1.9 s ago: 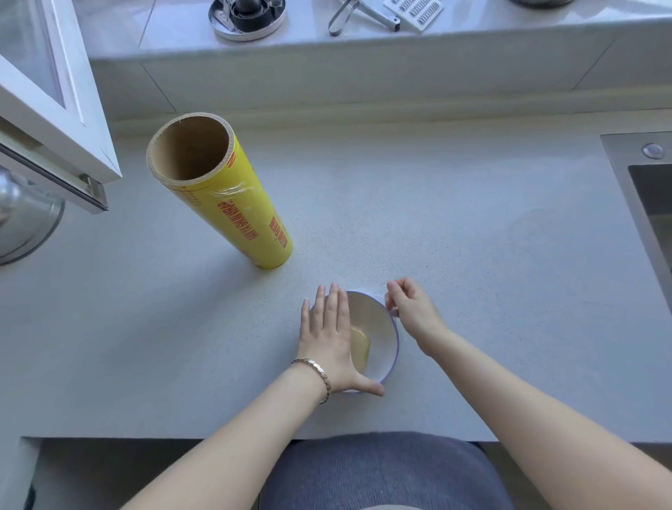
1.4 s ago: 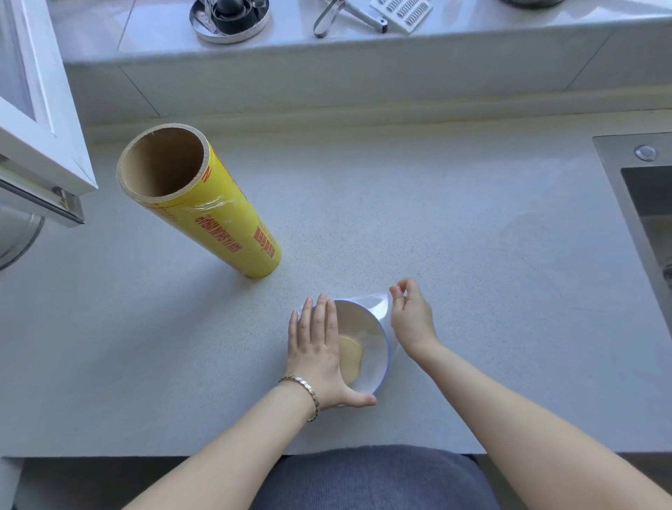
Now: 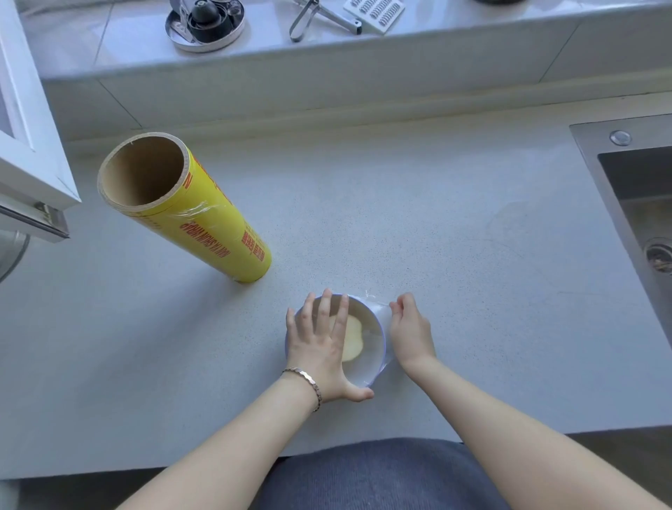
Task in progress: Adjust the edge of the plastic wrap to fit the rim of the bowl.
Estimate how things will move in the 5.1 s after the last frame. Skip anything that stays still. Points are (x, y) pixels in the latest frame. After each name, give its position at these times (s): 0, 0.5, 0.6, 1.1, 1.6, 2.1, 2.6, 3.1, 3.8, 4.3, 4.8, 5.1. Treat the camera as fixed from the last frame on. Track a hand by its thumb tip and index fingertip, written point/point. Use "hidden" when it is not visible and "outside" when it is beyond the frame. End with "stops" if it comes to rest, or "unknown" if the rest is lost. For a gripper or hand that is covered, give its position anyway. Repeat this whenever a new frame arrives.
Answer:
white blue-rimmed bowl with half an apple: (338, 343) (336, 342) (336, 341) (335, 340) (339, 340) (334, 333) (333, 338) (336, 335) (330, 331) stops
clear plastic wrap sheet: (358, 330) (352, 326) (352, 326) (354, 324) (359, 324) (346, 322) (347, 328) (352, 325) (343, 325) (338, 330) (341, 326) (345, 326)
left hand: (372, 386)/(344, 291) (382, 370)/(310, 295) (369, 387)/(314, 292) (363, 388)/(328, 288) (365, 388)/(326, 288) (379, 370)/(311, 291) (359, 387)/(320, 285) (360, 383)/(321, 283) (375, 359)/(298, 295) (345, 387)/(312, 280) (349, 382)/(309, 280) (350, 380)/(311, 280)
right hand: (393, 303)/(395, 313) (379, 319)/(370, 338) (374, 313)/(366, 324) (388, 291)/(382, 302) (398, 290)/(396, 299) (398, 298)/(388, 321) (369, 302)/(374, 310) (383, 293)/(383, 303) (380, 294)/(370, 320) (356, 298)/(357, 311) (377, 285)/(373, 294) (385, 296)/(384, 306)

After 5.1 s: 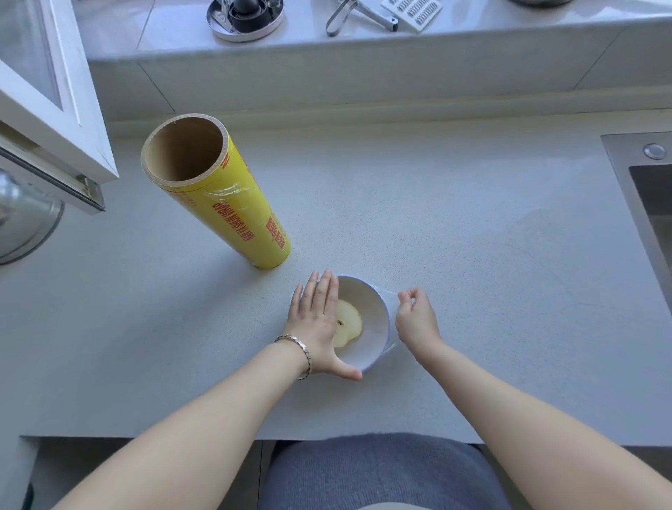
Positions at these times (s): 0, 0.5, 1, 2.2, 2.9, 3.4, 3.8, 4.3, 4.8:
left hand: (362, 371)/(330, 270) (380, 355)/(309, 280) (367, 369)/(338, 267) (371, 368)/(341, 268) (384, 354)/(326, 266) (383, 353)/(326, 267) (384, 354)/(329, 268) (388, 350)/(326, 268) (388, 350)/(325, 270)
right hand: (401, 292)/(400, 302) (390, 294)/(374, 318) (387, 296)/(385, 307) (405, 275)/(410, 291) (391, 317)/(393, 329) (405, 306)/(406, 319) (408, 302)/(409, 312) (402, 296)/(387, 322) (398, 328)/(397, 340)

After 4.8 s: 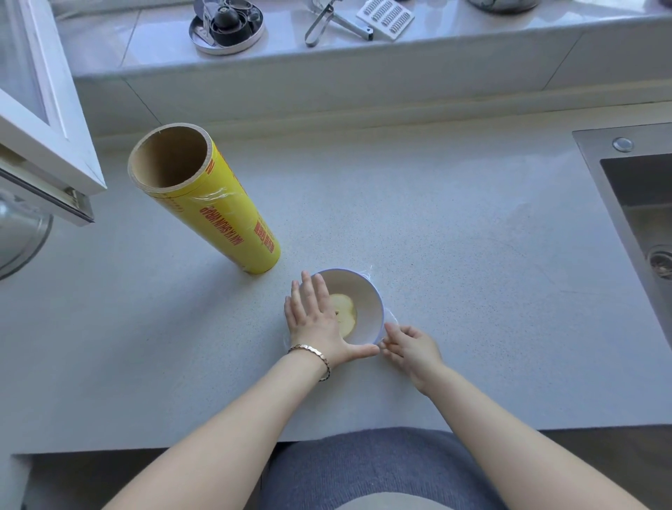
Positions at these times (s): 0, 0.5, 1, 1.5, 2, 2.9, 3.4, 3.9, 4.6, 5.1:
white blue-rimmed bowl with half an apple: (338, 314) (337, 332) (345, 360) (346, 372) (354, 387) (359, 364) (352, 365) (354, 377) (358, 386) (355, 394)
clear plastic wrap sheet: (354, 313) (341, 328) (347, 355) (357, 361) (363, 376) (363, 356) (356, 357) (360, 365) (360, 382) (358, 390)
left hand: (379, 345)/(314, 271) (303, 283)/(299, 312) (319, 286)/(324, 328) (342, 343)/(339, 318) (348, 357)/(346, 325) (320, 308)/(346, 296) (333, 311)/(346, 310) (342, 327)/(346, 317) (333, 334)/(344, 320) (340, 346)/(334, 307)
right hand: (388, 324)/(387, 335) (363, 308)/(357, 301) (375, 322)/(357, 321) (364, 295)/(374, 306) (352, 316)/(363, 308) (381, 323)/(365, 321) (362, 306)/(360, 308) (372, 279)/(376, 297) (380, 266)/(369, 277) (393, 310)/(341, 326)

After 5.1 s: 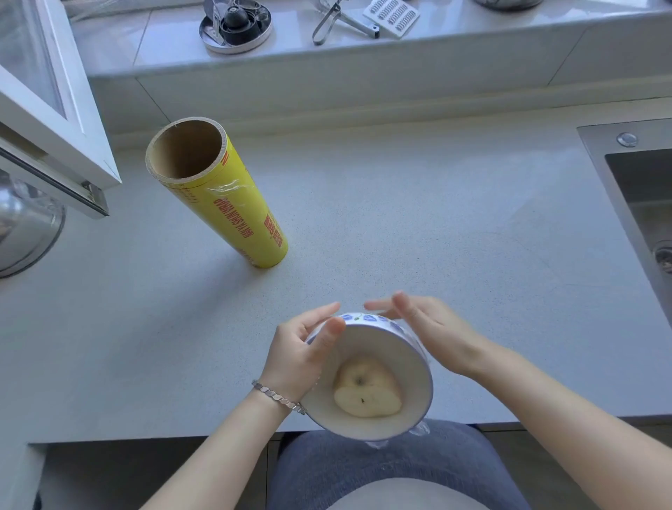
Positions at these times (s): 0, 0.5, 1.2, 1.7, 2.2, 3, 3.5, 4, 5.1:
white blue-rimmed bowl with half an apple: (366, 378) (356, 333) (364, 360) (367, 361) (365, 355) (366, 361) (361, 368) (373, 370) (368, 368)
clear plastic wrap sheet: (370, 373) (360, 333) (369, 355) (371, 356) (369, 351) (368, 353) (367, 358) (377, 363) (373, 361)
left hand: (352, 329)/(344, 296) (292, 287)/(325, 310) (345, 294)/(350, 317) (344, 301)/(355, 301) (337, 288)/(352, 307) (348, 280)/(350, 317) (349, 313)/(358, 309) (369, 317)/(369, 306) (353, 314)/(358, 305)
right hand: (405, 293)/(352, 314) (389, 296)/(365, 301) (367, 293)/(372, 303) (361, 287)/(371, 309) (383, 279)/(347, 292) (379, 305)/(368, 315) (367, 277)/(376, 293) (358, 296)/(369, 311) (361, 299)/(376, 314)

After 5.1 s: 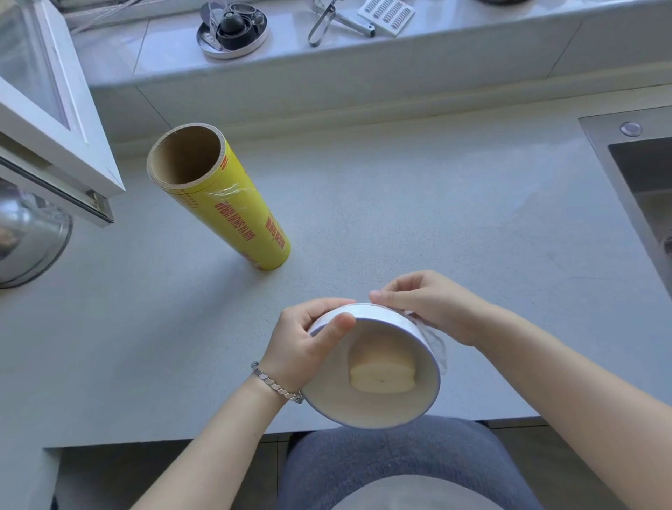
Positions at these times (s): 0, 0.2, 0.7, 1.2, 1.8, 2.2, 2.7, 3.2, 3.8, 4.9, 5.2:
white blue-rimmed bowl with half an apple: (371, 366) (370, 366) (372, 380) (375, 354) (382, 365) (380, 370) (383, 377) (370, 346) (371, 362) (365, 376) (369, 380)
clear plastic wrap sheet: (376, 359) (376, 359) (378, 372) (379, 349) (384, 359) (382, 363) (384, 371) (371, 343) (372, 358) (369, 366) (372, 371)
left hand: (354, 312)/(360, 303) (351, 315)/(359, 302) (347, 321)/(365, 318) (329, 292)/(352, 312) (358, 296)/(353, 317) (360, 318)/(368, 309) (362, 322)/(370, 315) (324, 284)/(337, 309) (342, 300)/(359, 318) (343, 311)/(348, 339) (351, 317)/(352, 346)
right hand: (363, 297)/(378, 312) (363, 300)/(382, 311) (367, 311)/(364, 321) (395, 317)/(372, 314) (367, 286)/(380, 302) (358, 288)/(376, 305) (396, 254)/(386, 270) (405, 304)/(374, 319) (389, 320)/(373, 311) (375, 299)/(389, 320) (376, 312)/(397, 327)

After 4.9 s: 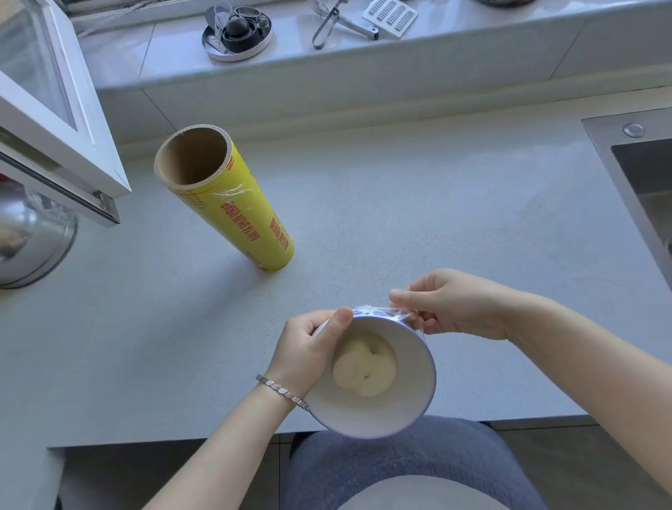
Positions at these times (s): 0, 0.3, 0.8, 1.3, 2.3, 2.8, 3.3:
white blue-rimmed bowl with half an apple: (370, 375) (374, 380) (384, 381) (369, 364) (382, 384) (378, 362) (369, 293)
clear plastic wrap sheet: (374, 366) (377, 370) (385, 372) (372, 358) (384, 379) (378, 361) (369, 293)
left hand: (348, 311)/(353, 339) (356, 317)/(357, 346) (364, 308)/(358, 330) (343, 298)/(338, 316) (369, 321)/(383, 330) (336, 283)/(355, 317) (314, 253)/(333, 280)
right hand: (380, 299)/(394, 320) (381, 312)/(402, 327) (381, 308)/(397, 318) (413, 287)/(369, 300) (366, 317)/(382, 332) (388, 295)/(384, 320) (409, 277)/(391, 286)

